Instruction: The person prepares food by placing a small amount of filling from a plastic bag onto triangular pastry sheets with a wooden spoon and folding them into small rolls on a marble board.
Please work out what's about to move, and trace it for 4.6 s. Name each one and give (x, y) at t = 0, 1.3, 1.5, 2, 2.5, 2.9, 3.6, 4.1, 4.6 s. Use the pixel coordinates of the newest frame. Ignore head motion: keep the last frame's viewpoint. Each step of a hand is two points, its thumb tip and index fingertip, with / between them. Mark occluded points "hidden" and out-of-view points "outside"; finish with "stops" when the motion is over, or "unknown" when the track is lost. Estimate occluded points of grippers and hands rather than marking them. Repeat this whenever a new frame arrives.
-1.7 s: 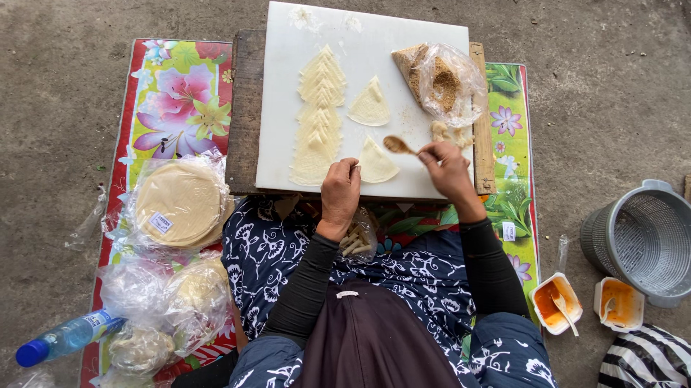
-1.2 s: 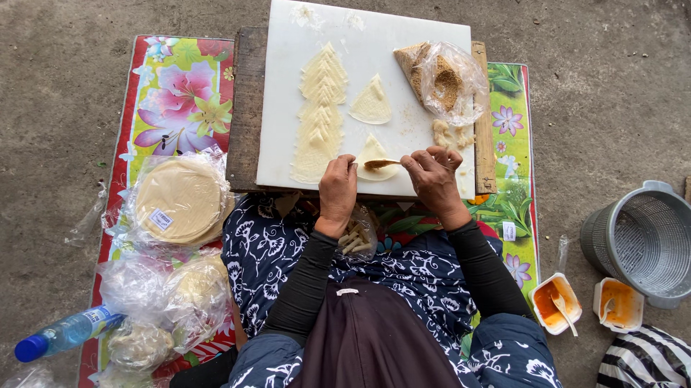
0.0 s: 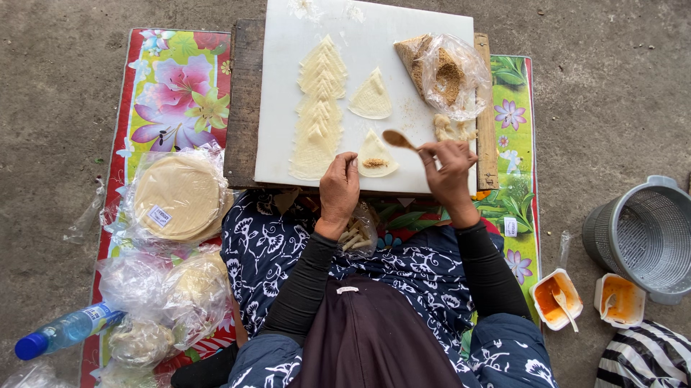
small spoon: (404, 142) (448, 98) stops
left hand: (355, 159)/(354, 154) (364, 168)/(360, 159) (366, 166)/(362, 157) (364, 168)/(364, 158) (366, 168)/(364, 160) (366, 169)/(365, 161) (369, 172)/(366, 163) (364, 165)/(363, 161) (369, 164)/(367, 161)
right hand: (421, 151)/(423, 149) (383, 169)/(388, 161) (381, 167)/(382, 161) (381, 167)/(384, 154) (379, 168)/(377, 157) (374, 170)/(374, 163) (375, 180)/(374, 168) (379, 163)/(378, 157) (376, 168)/(377, 161)

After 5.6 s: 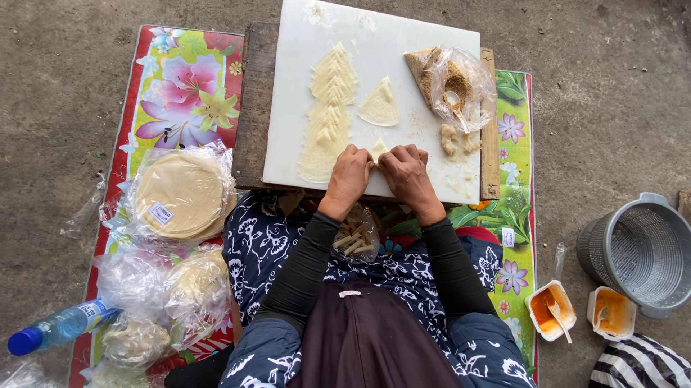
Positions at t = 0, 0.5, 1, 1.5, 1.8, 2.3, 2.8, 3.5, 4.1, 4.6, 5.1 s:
left hand: (372, 163)/(368, 159) (371, 158)/(364, 156) (367, 154)/(365, 152) (362, 154)/(365, 148) (359, 170)/(361, 165) (334, 221)/(333, 214) (317, 216)/(315, 209) (312, 205)/(297, 187) (314, 202)/(295, 186) (317, 199)/(301, 183) (323, 198)/(308, 181)
right hand: (379, 166)/(382, 161) (377, 162)/(381, 159) (380, 159)/(379, 157) (382, 155)/(379, 151) (384, 175)/(380, 164) (363, 169)/(378, 142) (369, 165)/(373, 153) (345, 237)/(344, 227) (324, 195)/(321, 184) (332, 176)/(325, 170) (336, 166)/(330, 158)

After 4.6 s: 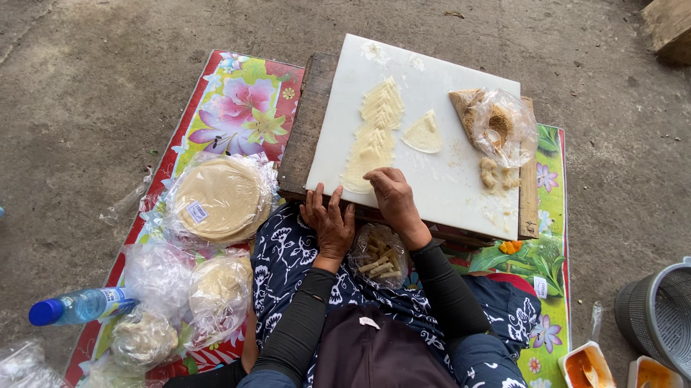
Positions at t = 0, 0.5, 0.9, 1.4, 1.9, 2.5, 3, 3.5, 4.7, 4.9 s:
triangular pastry sheet: (361, 179) (361, 180) (370, 186) (433, 177) (413, 175) (413, 173) (414, 184) stops
left hand: (352, 206)/(340, 189) (358, 204)/(348, 188) (369, 197)/(368, 191) (372, 186)/(366, 180) (395, 181)/(399, 168) (399, 188)/(399, 183) (398, 188)/(398, 184) (402, 188)/(402, 184) (397, 192)/(395, 184) (395, 191)/(394, 183)
right hand: (372, 181)/(367, 174) (375, 174)/(372, 167) (377, 201)/(374, 184) (445, 169)/(445, 166) (414, 191)/(411, 182) (412, 193)/(410, 183) (489, 162)/(496, 157) (486, 160)/(494, 156) (508, 157)/(508, 157) (495, 169)/(493, 168)

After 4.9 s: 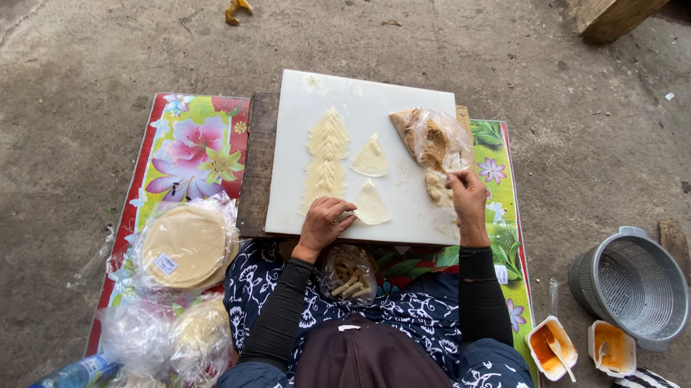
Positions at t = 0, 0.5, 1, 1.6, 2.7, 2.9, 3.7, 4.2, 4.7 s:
small spoon: (441, 164) (380, 210) (377, 210) (446, 157) (440, 155) stops
left hand: (354, 217)/(352, 209) (349, 217)/(351, 210) (347, 215)/(350, 209) (349, 216)/(350, 209) (362, 215)/(362, 209) (362, 216)/(360, 209) (364, 217)/(362, 210) stops
right hand: (450, 177)/(449, 176) (394, 213)/(395, 210) (395, 211)/(394, 207) (458, 172)/(458, 170) (387, 217)/(381, 210) (387, 215)/(382, 207) (372, 214)/(372, 205) (374, 225)/(370, 211) (375, 216)/(373, 207)

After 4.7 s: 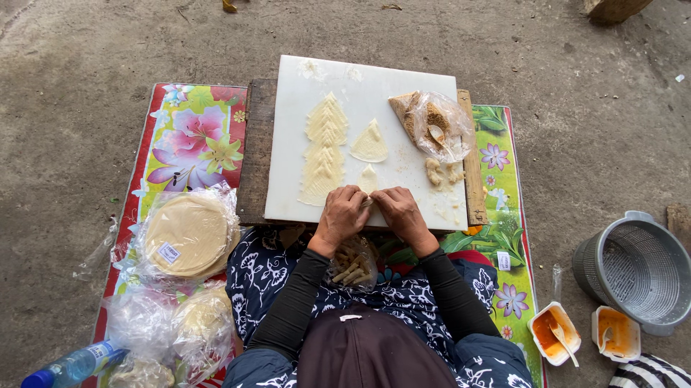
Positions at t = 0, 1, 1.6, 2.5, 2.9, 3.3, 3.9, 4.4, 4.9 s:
triangular pastry sheet: (368, 184) (370, 184) (371, 184) (370, 183) (367, 184) (368, 189) (366, 183) (366, 177) (347, 259)
left hand: (369, 207)/(363, 198) (363, 202)/(359, 200) (368, 201)/(361, 193) (365, 197)/(361, 190) (364, 191)/(359, 187) (358, 195)/(358, 191) (346, 196)/(343, 184) (311, 199)/(295, 192) (310, 193)/(302, 191)
right hand: (376, 202)/(373, 193) (371, 204)/(372, 198) (371, 199)/(373, 193) (376, 193)/(373, 188) (373, 192)/(371, 187) (378, 196)/(373, 189) (358, 194)/(370, 165) (370, 183)/(372, 174) (352, 262)/(353, 252)

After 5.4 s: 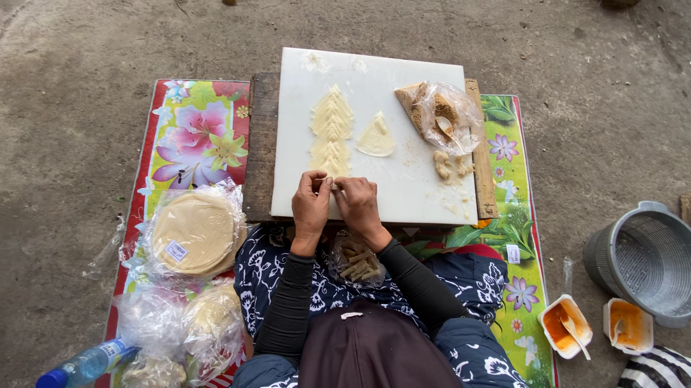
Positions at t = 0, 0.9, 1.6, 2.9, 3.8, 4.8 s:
small spoon: (448, 130) (448, 130) (442, 130) (449, 137) (376, 190) (458, 140)
triangular pastry sheet: (331, 181) (371, 176) (366, 187) stops
left hand: (329, 177)/(324, 174) (356, 182)/(350, 178) (350, 187)/(346, 184) (352, 188)/(348, 182) (344, 187)/(342, 182) (355, 191)/(354, 185)
right hand: (333, 190)/(336, 181) (368, 198)/(362, 187) (450, 143)/(457, 143) (461, 150)/(459, 152) (402, 195)/(398, 190) (400, 190)/(398, 176)

